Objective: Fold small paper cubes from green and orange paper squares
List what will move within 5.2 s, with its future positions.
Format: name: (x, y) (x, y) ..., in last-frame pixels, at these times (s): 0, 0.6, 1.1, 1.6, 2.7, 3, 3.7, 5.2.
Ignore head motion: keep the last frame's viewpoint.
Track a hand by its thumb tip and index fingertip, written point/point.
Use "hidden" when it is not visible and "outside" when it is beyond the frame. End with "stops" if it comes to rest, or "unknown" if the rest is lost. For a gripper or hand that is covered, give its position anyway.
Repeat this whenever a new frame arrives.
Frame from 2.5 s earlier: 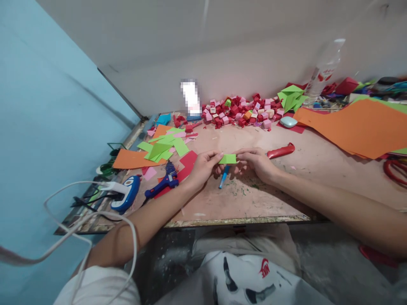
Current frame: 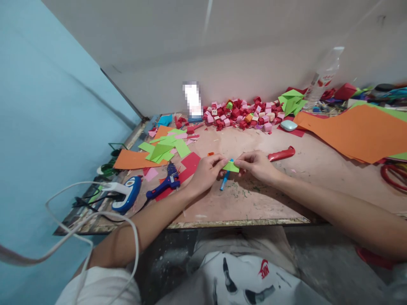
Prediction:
small green folded paper: (231, 167) (231, 166) (238, 169) (233, 163) (231, 160) (233, 158) (231, 159) (232, 166)
left hand: (228, 160)/(227, 169) (227, 159)/(227, 168) (235, 164)/(235, 174) (236, 166)/(232, 173) (231, 167)/(232, 159) (232, 165)/(236, 157) (232, 160)/(231, 161) (234, 164)/(231, 159)

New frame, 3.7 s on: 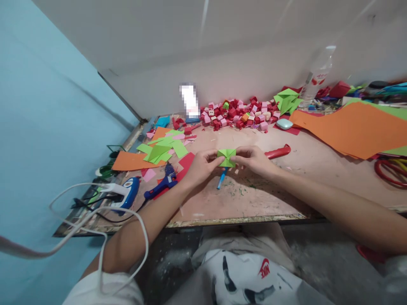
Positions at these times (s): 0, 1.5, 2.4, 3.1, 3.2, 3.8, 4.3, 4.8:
small green folded paper: (227, 158) (228, 165) (234, 157) (222, 144) (222, 144) (226, 149) (228, 150) (229, 150)
left hand: (227, 159)/(227, 160) (230, 162)/(228, 158) (231, 165)/(230, 162) (221, 150)/(220, 153) (221, 150)/(220, 153) (224, 153)/(221, 155) (228, 157)/(221, 156) (225, 155)/(220, 153)
right hand: (230, 160)/(230, 161) (227, 165)/(230, 167) (232, 157)/(232, 159) (233, 154)/(237, 141) (231, 157)/(232, 146) (231, 154)/(234, 155) (229, 156)/(231, 156) (231, 155)/(233, 152)

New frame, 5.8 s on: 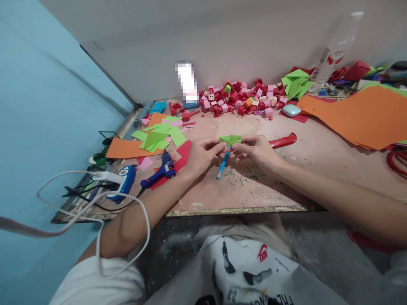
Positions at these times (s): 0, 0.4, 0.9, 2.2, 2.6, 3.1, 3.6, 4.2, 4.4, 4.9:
left hand: (229, 144)/(226, 150) (230, 145)/(226, 152) (230, 146)/(226, 152) (233, 150)/(228, 156) (233, 150)/(229, 156) (231, 148)/(226, 154) (233, 153)/(229, 155) (228, 145)/(225, 147) (230, 152)/(228, 144) (228, 144)/(225, 144)
right hand: (228, 147)/(230, 148) (227, 146)/(231, 150) (226, 149)/(232, 154) (225, 152)/(231, 157) (226, 151)/(231, 159) (227, 147)/(230, 157) (225, 154)/(231, 160) (229, 144)/(229, 152) (232, 139)/(239, 151) (230, 143)/(233, 150)

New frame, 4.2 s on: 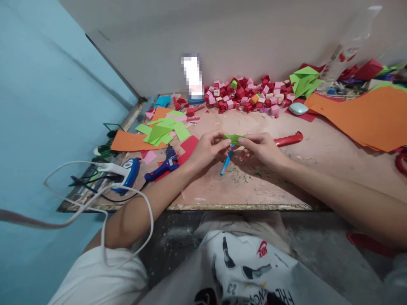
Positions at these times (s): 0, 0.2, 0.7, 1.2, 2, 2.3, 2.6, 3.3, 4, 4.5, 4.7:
small green folded paper: (234, 139) (236, 141) (235, 142) (235, 143) (235, 144) (231, 150) (233, 153) (237, 149) (235, 151) (235, 149) (231, 145)
left hand: (234, 141)/(230, 143) (236, 149)/(234, 140) (234, 140)/(231, 140) (233, 141)/(232, 138) (233, 140)/(232, 139) (232, 143)/(233, 137) (234, 146)/(235, 136) (236, 144)/(235, 142) (234, 146)/(235, 144) (233, 142)/(235, 145) (228, 138)/(231, 141)
right hand: (235, 140)/(234, 148) (239, 135)/(244, 147) (236, 139)/(239, 147) (236, 142)/(232, 140) (238, 144)/(232, 139) (231, 150)/(235, 146) (236, 139)/(234, 152) (235, 145)/(235, 146) (231, 150)/(234, 148) (232, 147)/(233, 149) (232, 146)/(234, 152)

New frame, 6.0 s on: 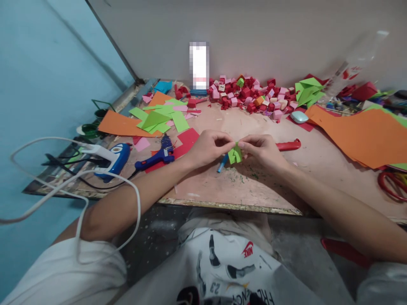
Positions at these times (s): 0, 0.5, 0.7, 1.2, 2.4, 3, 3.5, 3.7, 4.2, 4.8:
small green folded paper: (235, 153) (233, 151) (233, 150) (231, 147) (231, 146) (234, 147) stops
blue pen: (224, 162) (224, 162) (224, 162) (224, 162) (224, 162) (224, 162) (224, 162) (224, 162) (224, 162) (206, 161)
left hand: (236, 144)/(235, 149) (234, 141)/(233, 145) (235, 141)/(233, 145) (233, 139)/(230, 142) (230, 136)/(226, 138) (234, 139)/(229, 142) (233, 144)/(236, 137) (232, 146)/(238, 142) (236, 147)/(231, 147) (237, 145)/(230, 150)
right hand: (235, 145)/(237, 149) (233, 148)/(236, 155) (232, 148)/(235, 155) (232, 150)/(232, 158) (235, 148)/(236, 154) (238, 142)/(239, 147) (240, 139)/(240, 144) (239, 139)/(239, 145) (239, 146)/(239, 144) (237, 144)/(236, 143)

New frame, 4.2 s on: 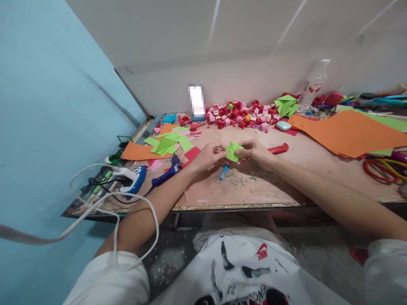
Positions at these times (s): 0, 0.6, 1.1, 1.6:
blue pen: (225, 170) (209, 170) (210, 169) (211, 163)
left hand: (231, 155)/(228, 156) (232, 153)/(228, 158) (232, 152)/(228, 154) (222, 153)/(232, 139)

